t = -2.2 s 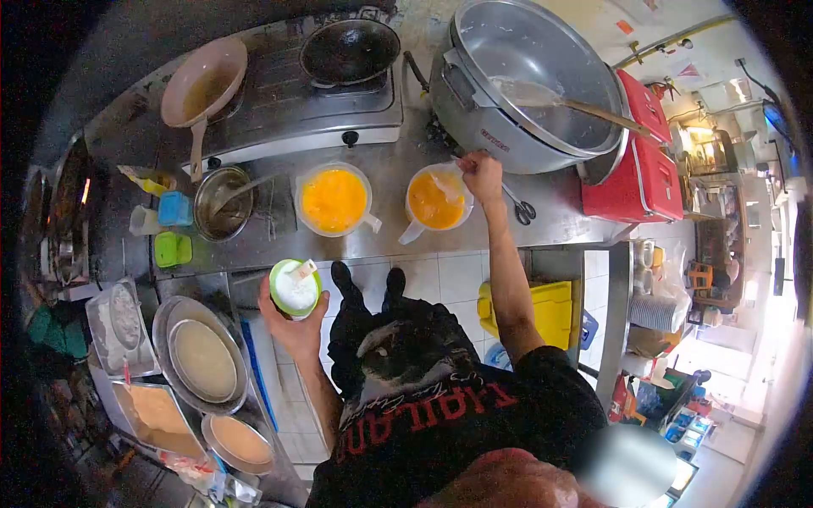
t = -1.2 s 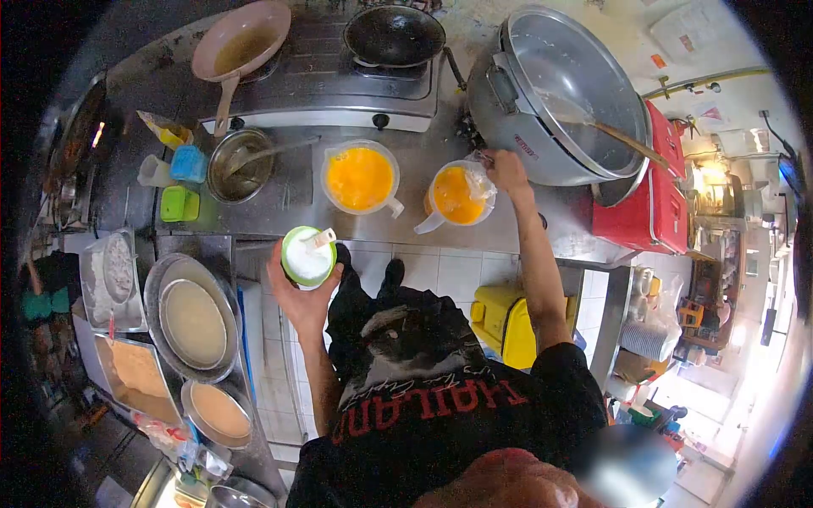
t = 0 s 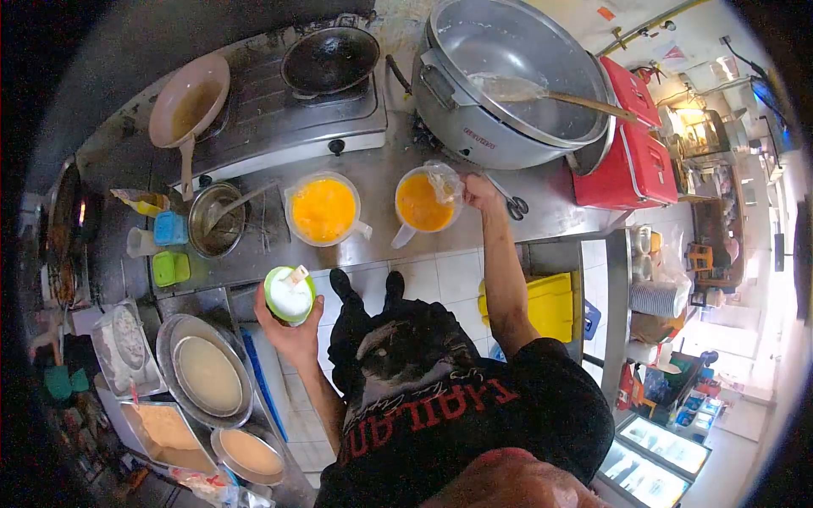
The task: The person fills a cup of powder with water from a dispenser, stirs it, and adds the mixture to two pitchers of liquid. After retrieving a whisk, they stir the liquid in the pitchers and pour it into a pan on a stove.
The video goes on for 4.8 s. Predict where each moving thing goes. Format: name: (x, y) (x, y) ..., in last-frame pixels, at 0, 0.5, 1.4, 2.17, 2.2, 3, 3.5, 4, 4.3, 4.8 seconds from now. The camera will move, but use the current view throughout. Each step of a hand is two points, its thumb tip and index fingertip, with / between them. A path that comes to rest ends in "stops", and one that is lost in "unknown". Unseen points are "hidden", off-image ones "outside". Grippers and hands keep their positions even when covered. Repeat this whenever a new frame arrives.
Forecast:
green cup of white powder: (290, 295) (292, 293) (295, 293) (292, 292) (292, 293) (298, 263) (426, 254) (573, 283) (571, 269) (461, 251)
white measuring spoon: (296, 277) (300, 276) (304, 276) (301, 275) (300, 275) (310, 251) (433, 249) (574, 279) (578, 264) (468, 246)
small clear plastic bag: (445, 183) (442, 181) (451, 182) (437, 190) (434, 188) (461, 211) (561, 323) (542, 317) hidden hidden
left hand: (318, 300)/(264, 284) (322, 300)/(268, 284) (324, 298)/(271, 284) (320, 301)/(269, 283) (319, 300)/(268, 282) (323, 279)/(277, 245) (435, 278)/(422, 228) (573, 302)/(573, 265) (570, 282)/(569, 250) (471, 263)/(447, 231)
right hand: (455, 182)/(448, 181) (451, 163)/(452, 159) (460, 169)/(458, 165) (457, 187)/(453, 183) (456, 186)/(452, 181) (473, 205)/(471, 200) (572, 328)/(572, 323) (553, 324)/(551, 321) (567, 307)/(568, 306) (486, 245)/(487, 238)

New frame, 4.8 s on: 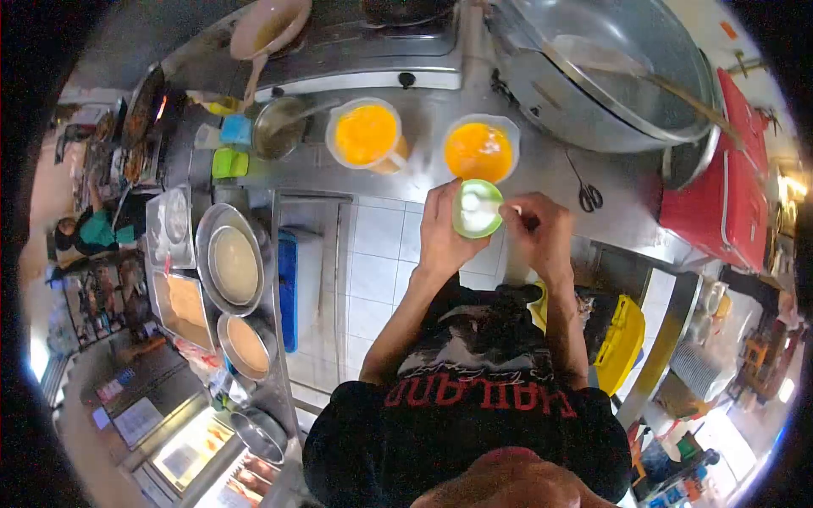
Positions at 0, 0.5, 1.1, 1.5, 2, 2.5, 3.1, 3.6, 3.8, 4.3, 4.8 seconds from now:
green cup of white powder: (478, 208) (441, 174) (474, 163) (485, 158) (483, 158) (474, 157) (464, 166) (469, 173) (472, 174) stops
white measuring spoon: (486, 206) (446, 179) (494, 167) (502, 158) (497, 148) (486, 165) (477, 171) (480, 173) (489, 165) (491, 185) (494, 169)
left hand: (489, 228)/(464, 180) (455, 196)/(424, 148) (484, 183)/(457, 135) (494, 181)/(469, 132) (494, 183)/(469, 135) (488, 180)/(456, 136) (478, 186)/(445, 145) (483, 195)/(452, 150) (483, 196)/(455, 151) stops
right hand: (508, 211)/(512, 204) (472, 180)/(473, 173) (511, 158)/(512, 151) (518, 153)/(518, 146) (516, 156)/(513, 145) (505, 191)/(501, 178) (497, 176)/(495, 169) (501, 176)/(500, 169) (505, 174)/(504, 167) (515, 179)/(512, 171) (514, 187)/(514, 178)

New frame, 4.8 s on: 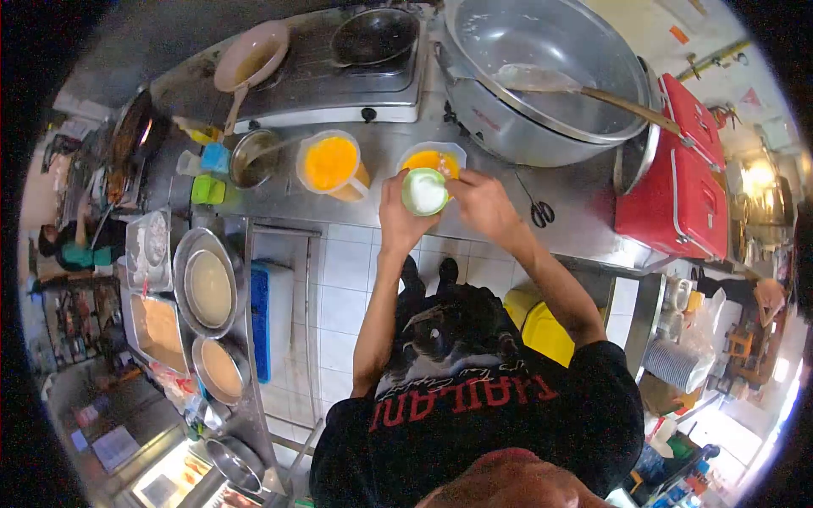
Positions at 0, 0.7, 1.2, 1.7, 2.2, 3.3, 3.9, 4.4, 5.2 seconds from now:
green cup of white powder: (424, 192) (415, 188) (382, 190) (409, 183) (417, 181) (350, 199) (300, 153) stops
white measuring spoon: (438, 185) (433, 186) (452, 162) (423, 174) (431, 194) (443, 173) (312, 150) (316, 154) (320, 159)
left hand: (436, 209)/(409, 172) (427, 209)/(399, 170) (402, 205)/(364, 174) (419, 199)/(392, 164) (425, 201)/(400, 162) (369, 210)/(326, 185) (309, 170)/(284, 137) stops
right hand: (457, 200)/(456, 191) (458, 187)/(454, 184) (475, 183)/(464, 167) (453, 181)/(442, 172) (450, 194)/(450, 191) (463, 181)/(459, 169) (330, 152)/(325, 148) (335, 152)/(337, 152) (330, 156)/(328, 153)

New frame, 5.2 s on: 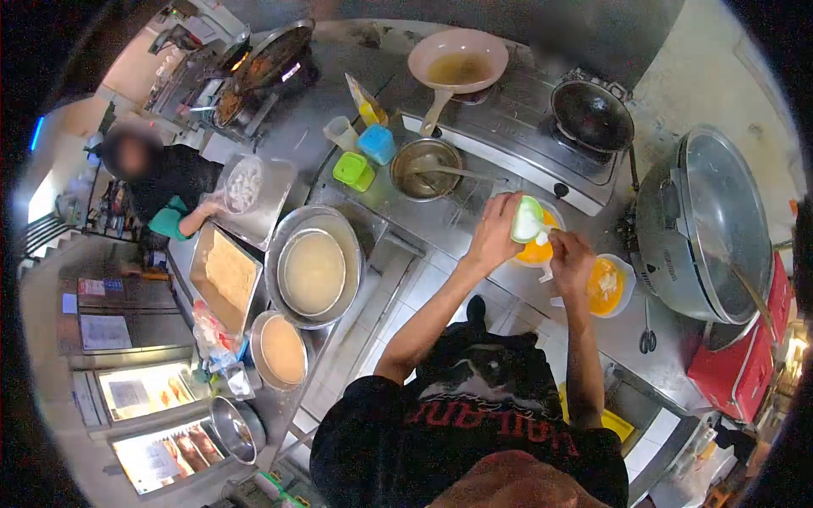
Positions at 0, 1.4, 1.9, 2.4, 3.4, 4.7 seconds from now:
green cup of white powder: (526, 220) (530, 222) (608, 275) (605, 281) (544, 237) (348, 162)
white measuring spoon: (542, 236) (571, 246) (645, 315) (641, 313) (559, 253) (353, 152)
left hand: (522, 239)/(518, 193) (533, 243)/(532, 198) (603, 289)/(627, 262) (606, 299)/(621, 265) (534, 247)/(558, 226) (364, 164)/(327, 157)
right hand: (554, 240)/(554, 235) (590, 268)/(592, 263) (654, 334)/(652, 329) (653, 331)/(651, 327) (563, 266)/(563, 255) (364, 160)/(373, 146)

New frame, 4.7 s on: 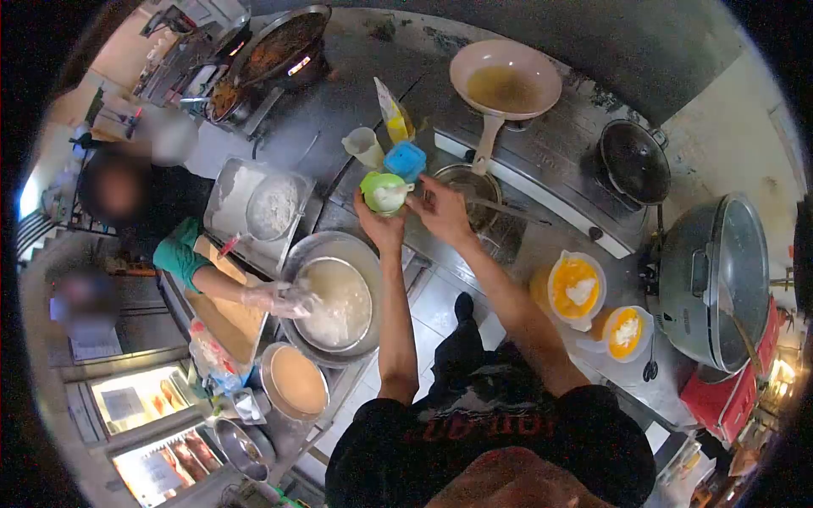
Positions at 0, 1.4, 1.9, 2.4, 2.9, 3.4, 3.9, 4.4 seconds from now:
left hand: (406, 201)/(361, 188) (492, 387)/(481, 381) outside outside outside (173, 430)/(174, 428) (135, 362)/(137, 361) (112, 267)/(113, 266)
right hand: (413, 202)/(422, 184) (573, 396)/(568, 386) outside (376, 490)/(378, 485) (253, 506)/(252, 502) (199, 423)/(201, 422) (147, 325)/(148, 323) (159, 278)/(160, 280)

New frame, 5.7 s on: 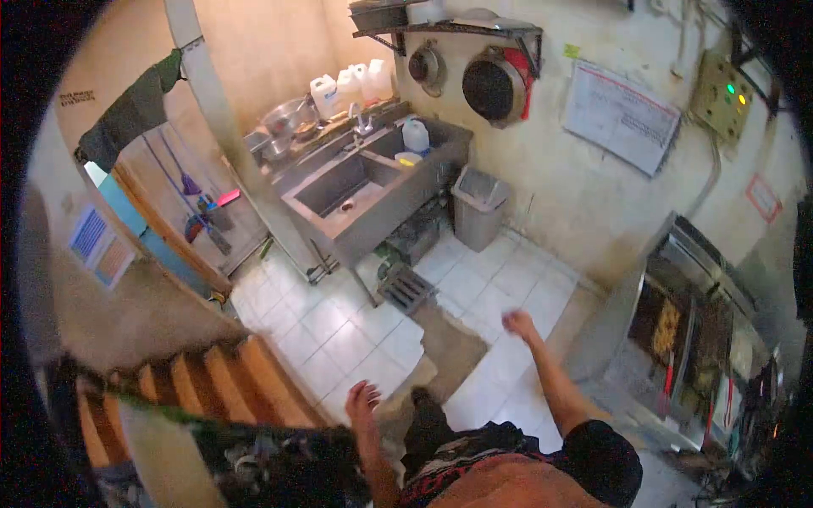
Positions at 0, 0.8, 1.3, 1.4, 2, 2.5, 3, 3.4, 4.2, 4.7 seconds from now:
left hand: (367, 388)/(366, 382) (325, 271)/(322, 274) (385, 313)/(384, 318) (390, 313)/(387, 317) outside (582, 492)/(579, 491) unknown
right hand: (507, 323)/(507, 325) (430, 18)/(435, 16) (419, 19)/(422, 16) (402, 32)/(402, 29) (395, 470)/(403, 468) unknown

